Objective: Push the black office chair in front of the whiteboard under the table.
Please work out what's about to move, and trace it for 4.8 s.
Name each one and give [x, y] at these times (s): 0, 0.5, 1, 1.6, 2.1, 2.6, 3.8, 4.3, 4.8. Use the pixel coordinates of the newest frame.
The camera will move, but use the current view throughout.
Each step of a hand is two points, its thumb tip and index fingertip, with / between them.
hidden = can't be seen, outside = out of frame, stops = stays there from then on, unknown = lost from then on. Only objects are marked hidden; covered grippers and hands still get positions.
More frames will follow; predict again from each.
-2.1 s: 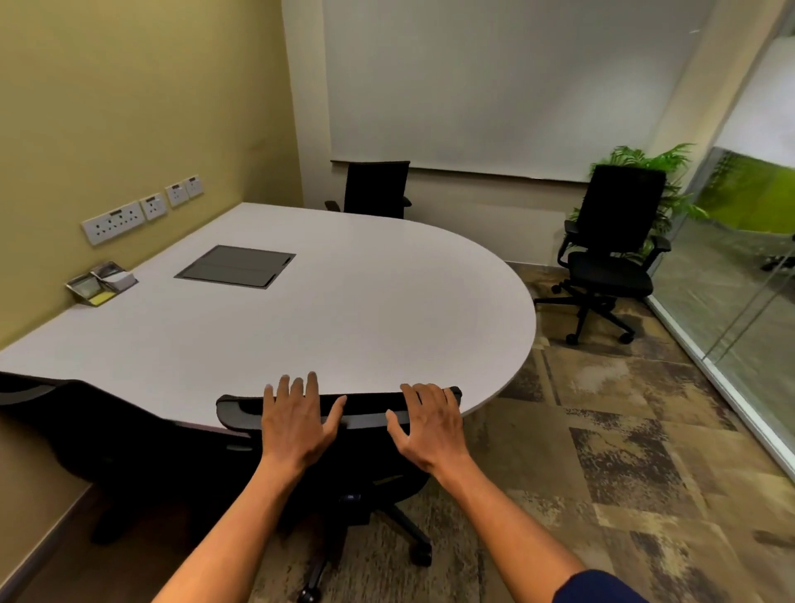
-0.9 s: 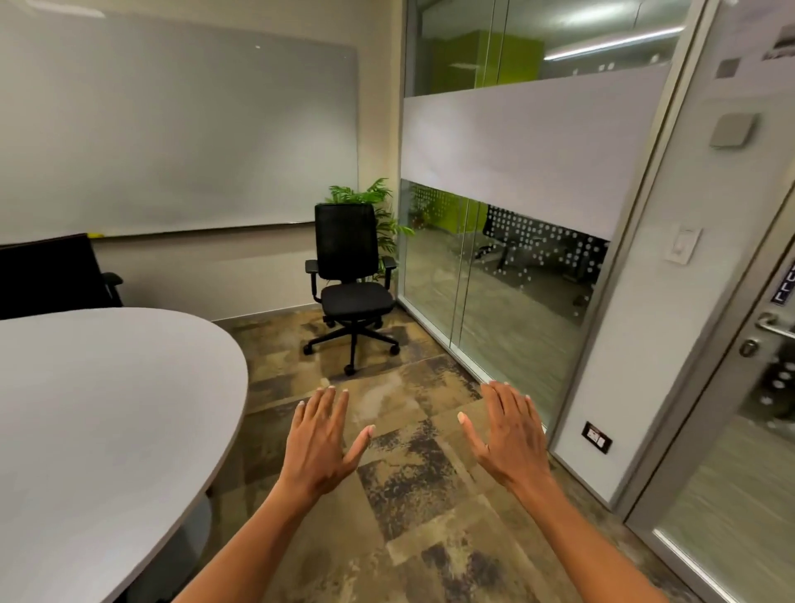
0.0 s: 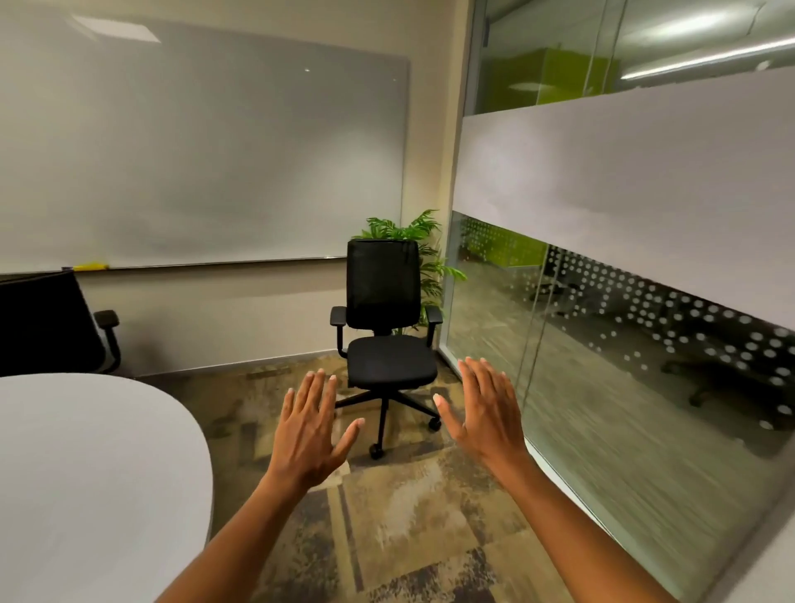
black office chair: [50, 336] [50, 336] [50, 336] [50, 336] [50, 336] [50, 336] [31, 338] [38, 337] [63, 341]
left hand: [358, 416]/[331, 376] [333, 309]/[307, 293] [256, 269]/[232, 261] [172, 256]/[146, 254] [106, 244]/[75, 243] [17, 246]/outside outside [16, 273]/[2, 289] [71, 273]/[61, 291]
right hand: [439, 394]/[460, 370] [376, 283]/[387, 277] [295, 257]/[305, 250] [210, 242]/[216, 237] [142, 221]/[143, 222] [47, 228]/[49, 232] outside/[6, 276] [27, 263]/[35, 275] [85, 259]/[80, 274]

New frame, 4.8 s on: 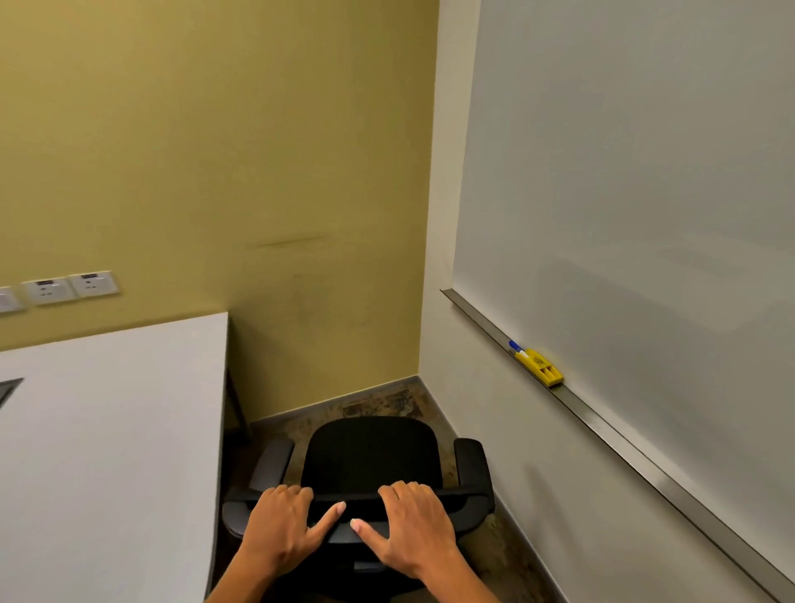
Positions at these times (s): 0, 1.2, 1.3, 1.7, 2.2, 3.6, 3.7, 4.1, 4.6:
black office chair: [363, 504] [345, 559] [353, 546] [344, 493] [331, 432] [324, 335] [323, 330] [311, 328] [279, 315]
left hand: [340, 501]/[307, 516] [366, 594]/[328, 590] [381, 567]/[340, 574] [370, 478]/[327, 483] [355, 400]/[321, 425] [351, 312]/[355, 333] [348, 304]/[349, 326] [325, 311]/[327, 333] [280, 301]/[277, 327]
right hand: [354, 517]/[382, 489] [407, 558]/[408, 519] [417, 535]/[412, 501] [399, 450]/[391, 438] [367, 382]/[358, 382] [340, 299]/[332, 303] [336, 297]/[327, 301] [315, 302]/[303, 309] [270, 297]/[260, 306]

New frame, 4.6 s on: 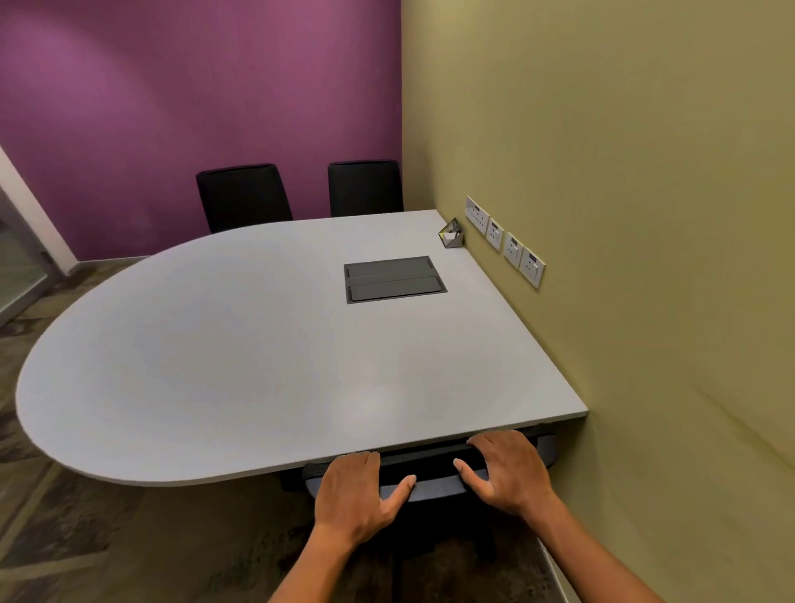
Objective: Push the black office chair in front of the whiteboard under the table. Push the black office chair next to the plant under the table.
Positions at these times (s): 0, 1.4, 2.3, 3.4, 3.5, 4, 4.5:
black office chair: [425, 485] [467, 417] stops
left hand: [417, 478]/[378, 485] [109, 489]/[100, 466] outside unknown
right hand: [456, 458]/[475, 449] [211, 408]/[248, 386] outside unknown

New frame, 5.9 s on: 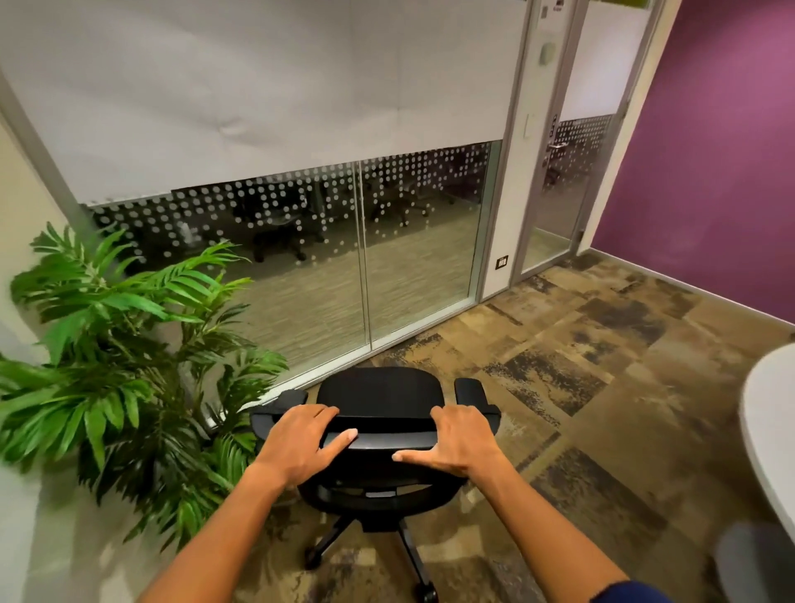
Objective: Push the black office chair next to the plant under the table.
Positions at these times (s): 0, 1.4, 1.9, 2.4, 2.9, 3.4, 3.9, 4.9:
black office chair: [378, 448] outside outside hidden hidden hidden outside outside
left hand: [353, 430]/[338, 404] outside outside unknown
right hand: [393, 454]/[442, 431] outside unknown

